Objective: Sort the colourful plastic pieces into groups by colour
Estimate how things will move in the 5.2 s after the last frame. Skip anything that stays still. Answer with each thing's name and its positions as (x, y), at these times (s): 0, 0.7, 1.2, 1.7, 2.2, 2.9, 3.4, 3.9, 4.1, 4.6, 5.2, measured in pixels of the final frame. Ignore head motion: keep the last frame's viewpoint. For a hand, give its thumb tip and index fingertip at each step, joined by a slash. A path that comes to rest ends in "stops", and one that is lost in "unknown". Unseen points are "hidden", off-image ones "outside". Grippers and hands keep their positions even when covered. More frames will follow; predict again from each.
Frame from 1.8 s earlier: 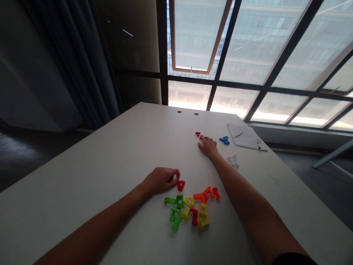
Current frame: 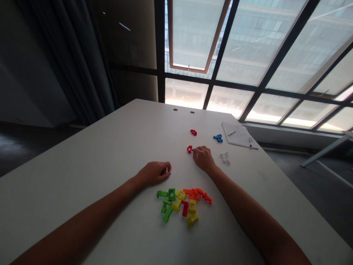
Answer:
red plastic piece: (190, 149) (195, 138) (194, 138) (194, 136) (193, 138) (190, 135) stops
red plastic piece: (185, 208) (185, 208) (185, 208) (185, 208) (185, 208) (185, 208) (185, 208) (186, 197) (196, 166) (200, 160) (201, 158)
right hand: (194, 153)/(191, 152) (194, 153)/(194, 148) (196, 142)/(196, 134) (197, 137)/(195, 137) (198, 141)/(197, 139) (193, 147)/(193, 144) (191, 185)/(189, 186) (183, 193)/(186, 193) (197, 162)/(200, 166) (204, 162)/(199, 160) (198, 161)/(200, 155)

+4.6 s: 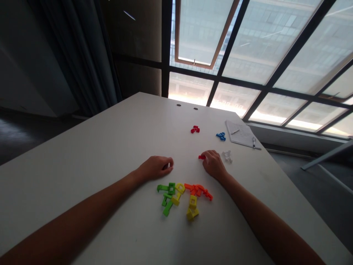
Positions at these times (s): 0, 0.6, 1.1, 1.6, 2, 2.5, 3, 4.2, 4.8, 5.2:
red plastic piece: (202, 157) (203, 155) (201, 145) (199, 139) (199, 134) stops
orange plastic piece: (201, 188) (201, 188) (201, 188) (201, 188) (201, 188) (201, 188) (201, 189) (208, 145) (208, 136) (208, 130)
right hand: (206, 159)/(201, 157) (200, 158)/(202, 152) (200, 159)/(202, 151) (198, 148)/(200, 143) (197, 142)/(199, 139) (199, 164)/(195, 161) (208, 201)/(201, 195) (206, 153)/(207, 146) (205, 136)/(208, 132) (206, 137)/(208, 132)

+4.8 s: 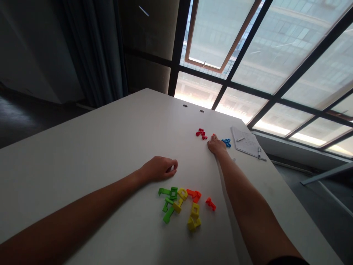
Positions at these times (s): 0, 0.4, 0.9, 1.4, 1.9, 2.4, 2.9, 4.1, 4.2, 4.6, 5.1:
orange plastic piece: (211, 204) (211, 204) (211, 204) (211, 204) (209, 206) (208, 208) (214, 186) (215, 138) stops
right hand: (210, 141)/(213, 136) (211, 141)/(213, 137) (210, 165)/(206, 158) (222, 208)/(213, 197) (219, 221)/(207, 209) (220, 225)/(208, 215) (216, 209)/(211, 192) (213, 147)/(214, 139) (213, 146)/(213, 139) (215, 149)/(213, 144) (213, 168)/(210, 162)

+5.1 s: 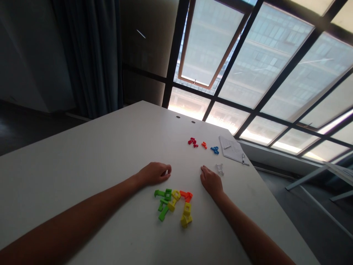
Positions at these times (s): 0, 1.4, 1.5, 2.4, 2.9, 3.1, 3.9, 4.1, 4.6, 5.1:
orange plastic piece: (188, 198) (198, 178) (197, 177) (204, 168) (204, 151) (205, 149) stops
orange plastic piece: (184, 194) (184, 194) (184, 194) (184, 194) (184, 194) (184, 194) (184, 194) (184, 194) (184, 194) (191, 181)
right hand: (203, 173)/(200, 168) (200, 189)/(194, 184) (200, 189)/(194, 184) (202, 180)/(202, 173) (203, 159)/(203, 159) (202, 155)/(202, 157) (201, 156)/(200, 158) (200, 161)/(200, 163) (198, 190)/(191, 187) (197, 186)/(190, 183)

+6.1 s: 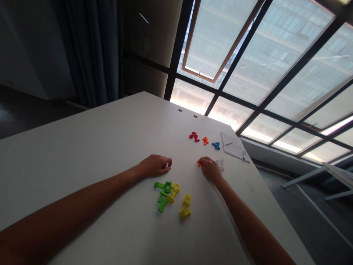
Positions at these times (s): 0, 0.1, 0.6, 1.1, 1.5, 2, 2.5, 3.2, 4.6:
orange plastic piece: (199, 164) (199, 162) (200, 162) (200, 160) (200, 159) (204, 151) (206, 145) stops
yellow plastic piece: (187, 200) (187, 200) (187, 200) (187, 200) (187, 200) (187, 200) (187, 200) (187, 200) (197, 183)
right hand: (203, 164)/(197, 163) (203, 163)/(197, 162) (200, 171)/(199, 164) (199, 167)/(201, 161) (198, 163)/(199, 157) (208, 153)/(206, 152) (205, 147)/(207, 147) (203, 153)/(203, 153) (202, 194)/(195, 184)

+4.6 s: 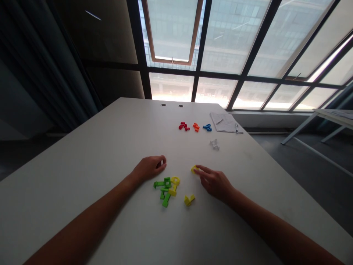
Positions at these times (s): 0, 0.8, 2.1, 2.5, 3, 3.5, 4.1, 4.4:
yellow plastic piece: (195, 169) (200, 141) (198, 136) stops
yellow plastic piece: (175, 181) (175, 181) (175, 181) (174, 181) (197, 149) (197, 144) (199, 139) (200, 140)
right hand: (202, 177)/(193, 171) (205, 147)/(200, 142) (190, 160)/(183, 159) (185, 185)/(175, 186) (197, 154)/(195, 152) (200, 146)/(196, 143) (200, 145)/(198, 140) (201, 147)/(199, 140)

